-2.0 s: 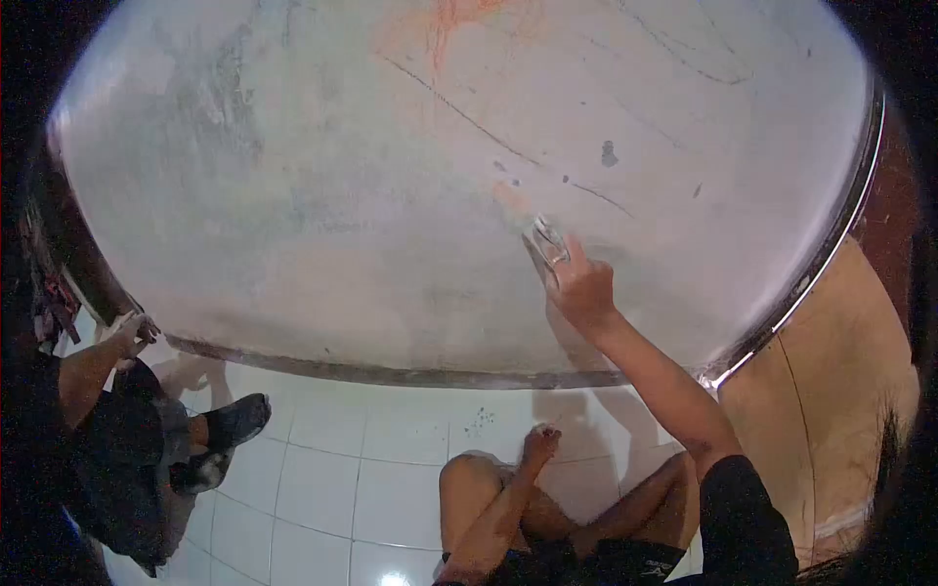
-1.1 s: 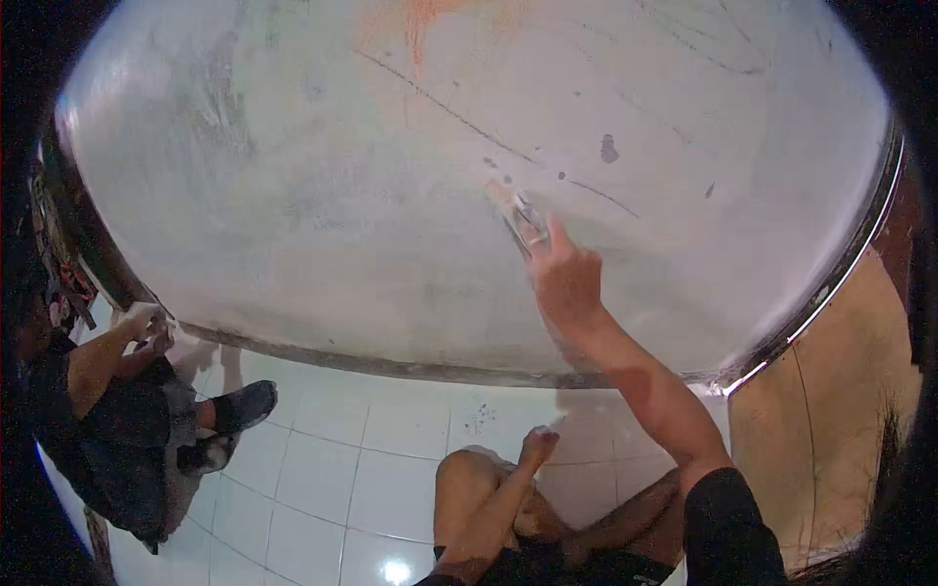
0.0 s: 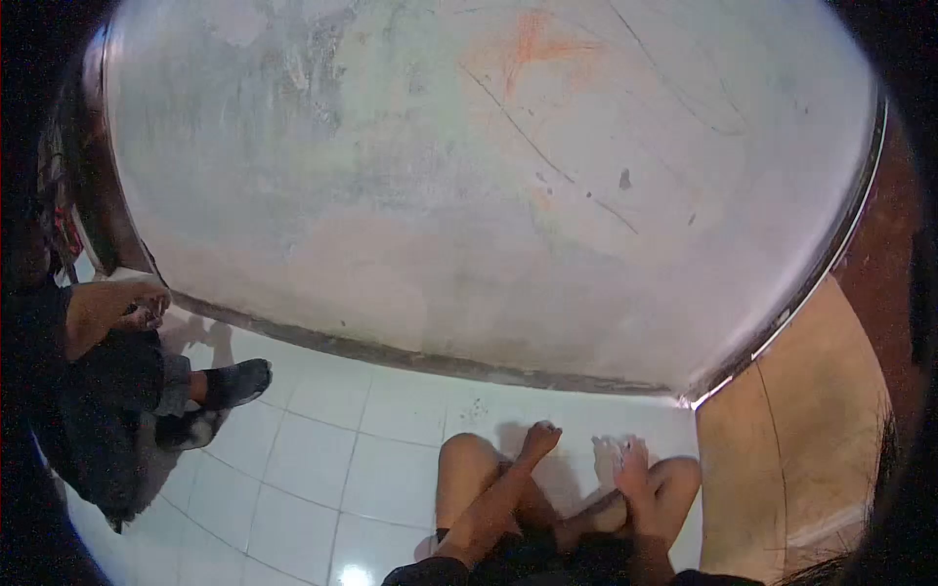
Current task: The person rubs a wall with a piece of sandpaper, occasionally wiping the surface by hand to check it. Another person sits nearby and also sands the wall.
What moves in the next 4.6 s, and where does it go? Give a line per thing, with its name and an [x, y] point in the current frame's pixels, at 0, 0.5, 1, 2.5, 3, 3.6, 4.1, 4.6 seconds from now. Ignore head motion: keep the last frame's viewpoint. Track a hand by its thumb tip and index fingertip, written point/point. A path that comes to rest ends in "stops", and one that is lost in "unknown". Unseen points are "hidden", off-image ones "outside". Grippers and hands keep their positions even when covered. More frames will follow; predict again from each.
folded piece of sandpaper: [624, 450] [549, 442] [542, 463] [468, 75] [530, 197] [524, 194] [521, 189] [506, 139]
left hand: [559, 434]/[552, 431] [497, 449]/[494, 447] [549, 469]/[549, 464] [497, 88]/[455, 49] [554, 203]/[514, 166] [533, 205]/[523, 176] [528, 208]/[519, 174] [521, 151]/[502, 126]
right hand: [611, 460]/[615, 449] [550, 455]/[550, 444] [542, 472]/[530, 463] [546, 431]/[545, 427] [543, 438]/[542, 433] [536, 440]/[532, 434] [532, 446]/[529, 441] [521, 452]/[519, 447]

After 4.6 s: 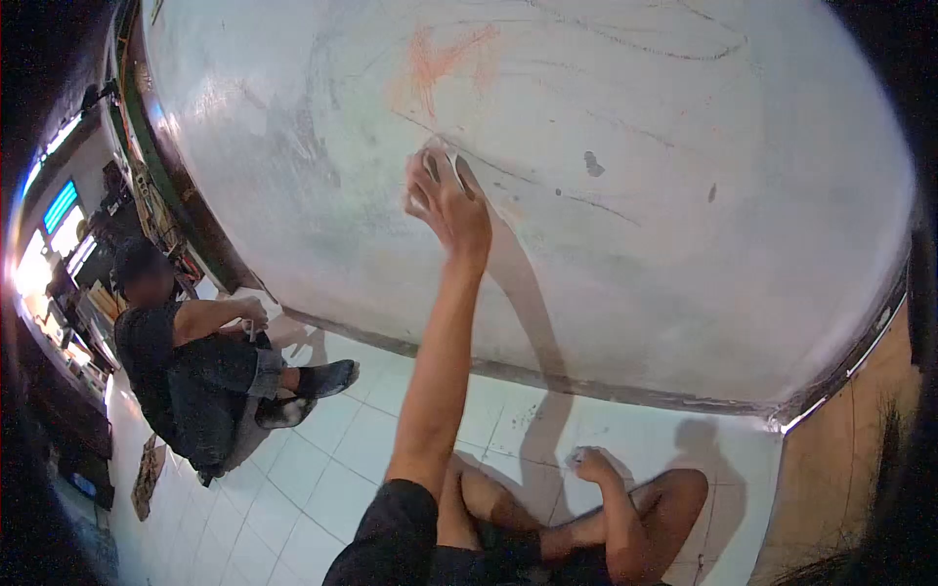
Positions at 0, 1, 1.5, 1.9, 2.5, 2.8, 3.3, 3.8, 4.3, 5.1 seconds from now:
folded piece of sandpaper: [444, 161] [453, 181] [464, 193] [414, 148] [444, 170] [443, 174] [427, 163] [400, 154] [475, 319] [552, 451]
left hand: [462, 167]/[438, 149] [471, 184]/[443, 161] [485, 200]/[455, 174] [439, 157]/[409, 133] [460, 177]/[430, 151] [462, 181]/[432, 154] [445, 173]/[419, 147] [432, 162]/[395, 139] [456, 319]/[482, 306] [539, 448]/[555, 445]
right hand: [570, 463]/[572, 458] [569, 468]/[573, 461] [568, 471]/[574, 462] [569, 472]/[572, 464] [568, 472]/[573, 459] [572, 468]/[581, 459] [569, 471]/[579, 459] [568, 472]/[578, 459] [565, 477]/[569, 467] [564, 453]/[568, 437]

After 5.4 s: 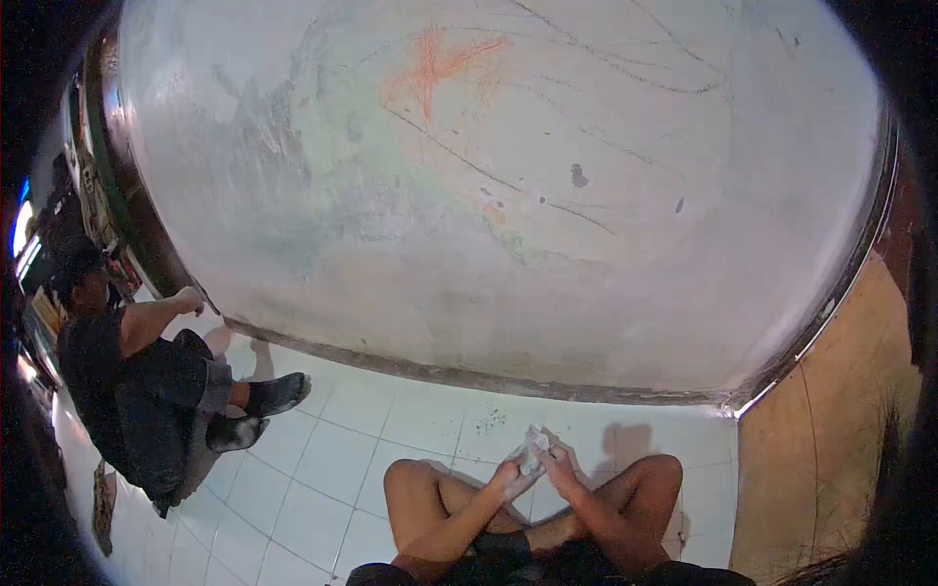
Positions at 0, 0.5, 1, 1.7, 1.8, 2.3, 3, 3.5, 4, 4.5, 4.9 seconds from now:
folded piece of sandpaper: [532, 448] [568, 436] [520, 246] [478, 221] [466, 210] [493, 228] [465, 206] [392, 155] [463, 206] [461, 204] [425, 178]
left hand: [526, 452]/[538, 448] [531, 443]/[552, 445] [520, 437]/[534, 444] [532, 437]/[539, 441] [539, 441]/[544, 447] [547, 466]/[541, 465] [559, 475]/[551, 473] [559, 481]/[550, 479] [561, 487]/[554, 481] [552, 484]/[546, 478] [554, 495]/[549, 485]
right hand: [534, 453]/[532, 446] [572, 423]/[568, 421] [529, 269]/[519, 243] [489, 238]/[470, 214] [486, 233]/[470, 211] [502, 255]/[493, 235] [464, 230]/[459, 203] [401, 177]/[392, 153] [473, 229]/[464, 206] [479, 229]/[461, 204] [443, 203]/[424, 178]

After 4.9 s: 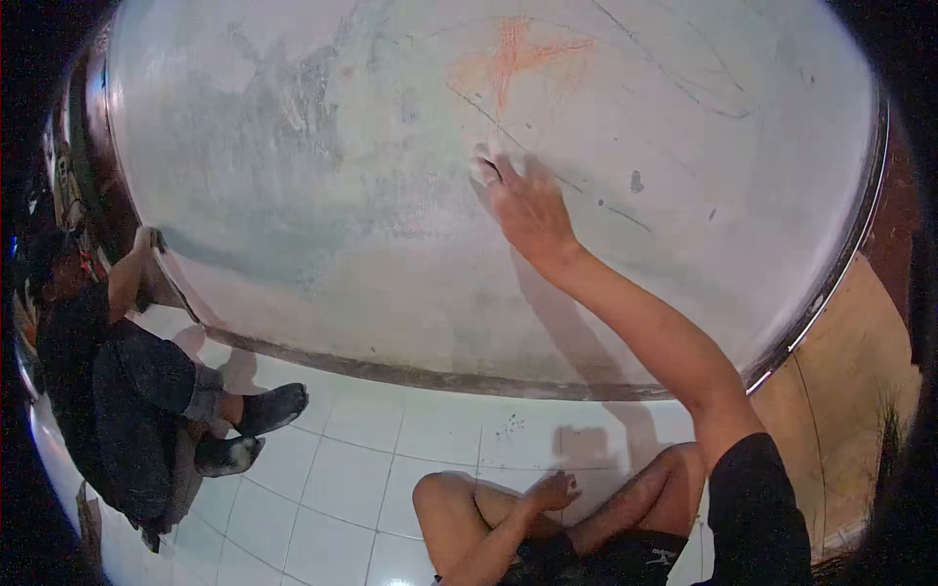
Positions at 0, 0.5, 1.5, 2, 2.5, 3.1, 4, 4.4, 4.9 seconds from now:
folded piece of sandpaper: [488, 166] [501, 194] [613, 433] [576, 443] [575, 441] [589, 433] [631, 407] [679, 316] [703, 254]
left hand: [579, 493]/[571, 484] [578, 491]/[570, 486] [535, 444]/[534, 444] [659, 414]/[653, 408] [785, 433]/[789, 420] [782, 426]/[784, 413] [644, 128]/[634, 107] [651, 130]/[645, 103] [651, 132]/[646, 105]
right hand: [506, 193]/[488, 165] [515, 217]/[503, 192] [596, 444]/[595, 427] [571, 449]/[575, 443] [568, 445]/[572, 432] [583, 443]/[589, 430] [628, 410]/[627, 404] [679, 321]/[681, 306] [694, 275]/[707, 257]

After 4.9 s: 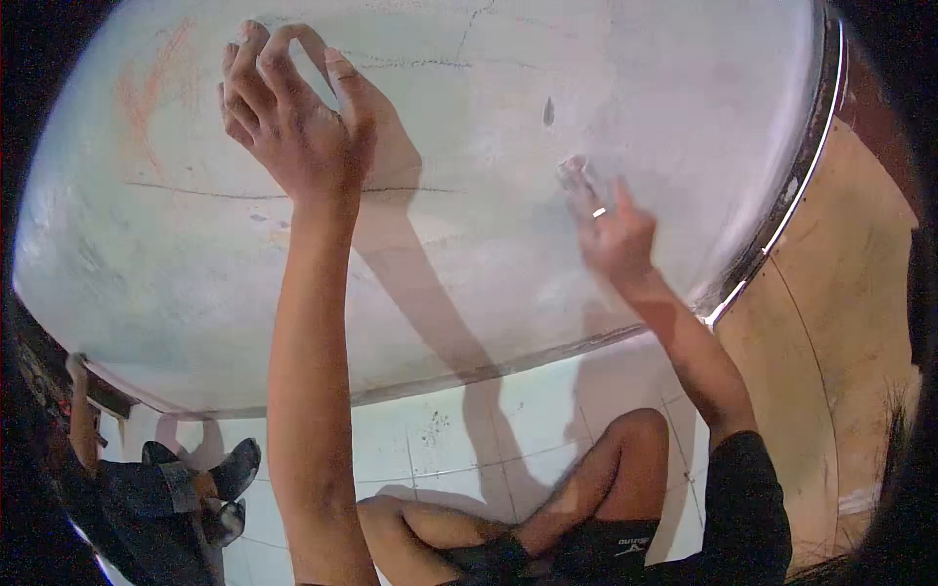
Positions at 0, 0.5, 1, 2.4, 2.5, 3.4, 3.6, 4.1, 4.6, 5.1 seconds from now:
folded piece of sandpaper: [580, 180] [574, 194] [546, 229] [511, 431] [502, 434] [515, 441] [513, 433] [546, 392] [635, 24] outside
left hand: [336, 55]/[297, 26] [339, 50]/[307, 25] [331, 62]/[298, 35] [483, 419]/[474, 409] [491, 428]/[481, 416] [510, 453]/[510, 451] [507, 439]/[503, 442] [513, 458]/[516, 455] [551, 459]/[561, 454] [557, 463]/[562, 461]
right hand: [576, 217]/[589, 184] [580, 227]/[577, 203] [561, 256]/[560, 253] [503, 432]/[508, 430] [498, 441]/[504, 437] [509, 426]/[512, 424] [514, 428]/[510, 423] [533, 401]/[540, 387] [648, 59]/[643, 29] [633, 30]/[634, 3]

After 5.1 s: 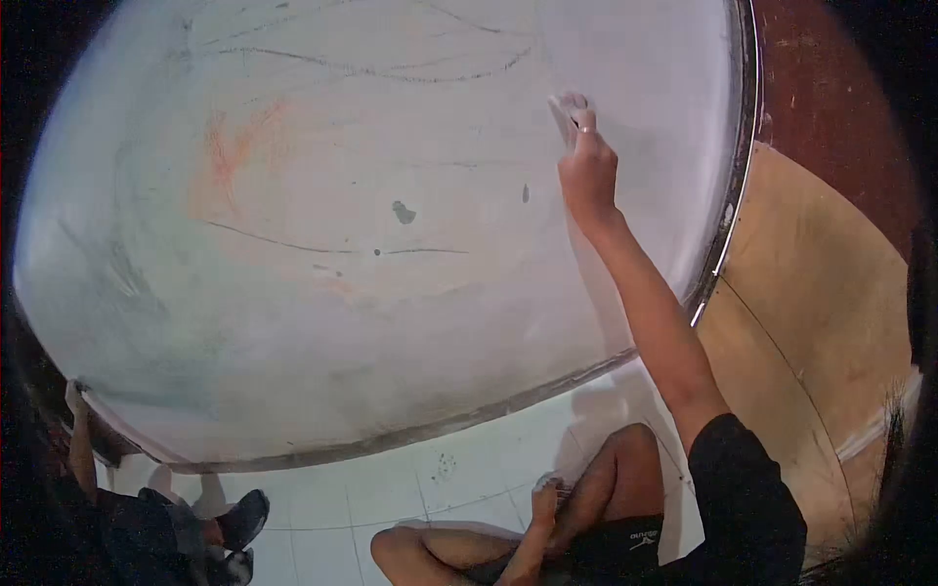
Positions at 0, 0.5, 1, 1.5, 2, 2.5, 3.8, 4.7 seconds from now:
folded piece of sandpaper: [570, 110] [567, 125] [563, 125] [563, 147] [567, 158] [565, 168] [563, 130] [576, 182]
right hand: [577, 133]/[577, 115] [577, 162]/[574, 129] [576, 159]/[571, 124] [574, 176]/[573, 153] [574, 193]/[574, 167] [577, 194]/[571, 161] [574, 161]/[573, 125] [581, 201]/[583, 185]

